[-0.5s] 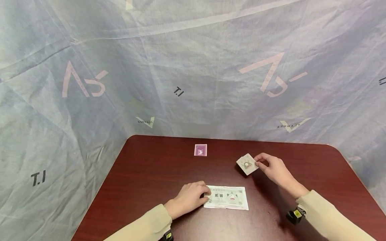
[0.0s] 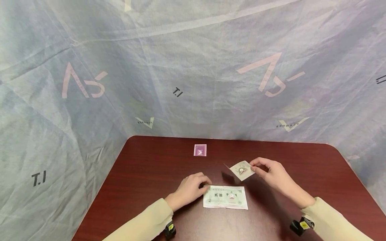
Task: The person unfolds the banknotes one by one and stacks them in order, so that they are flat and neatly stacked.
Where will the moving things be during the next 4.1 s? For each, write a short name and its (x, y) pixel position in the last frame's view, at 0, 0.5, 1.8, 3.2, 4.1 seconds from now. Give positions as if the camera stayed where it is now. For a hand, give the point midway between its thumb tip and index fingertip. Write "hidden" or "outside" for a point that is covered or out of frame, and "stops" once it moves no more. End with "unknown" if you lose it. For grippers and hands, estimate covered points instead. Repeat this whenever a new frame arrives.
pale olive-beige banknote: (241, 171) (236, 176) (227, 183) (225, 196) (224, 196)
left hand: (211, 186) (221, 176) (209, 180) (210, 195) (210, 192)
right hand: (251, 168) (248, 172) (246, 186) (240, 199) (240, 201)

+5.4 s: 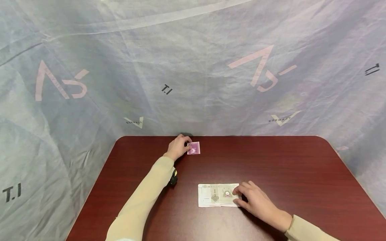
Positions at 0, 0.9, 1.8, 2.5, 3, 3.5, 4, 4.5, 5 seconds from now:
small purple banknote: (194, 148) (196, 153) (214, 168) (220, 174) (220, 175) (218, 185) (219, 191) stops
left hand: (192, 145) (192, 149) (205, 165) (209, 171) (203, 175) (205, 187) (206, 191) (206, 194) (207, 195)
right hand: (234, 199) (234, 199) (235, 176) (236, 173) (239, 177) (234, 186) (235, 192) (235, 194) (234, 195)

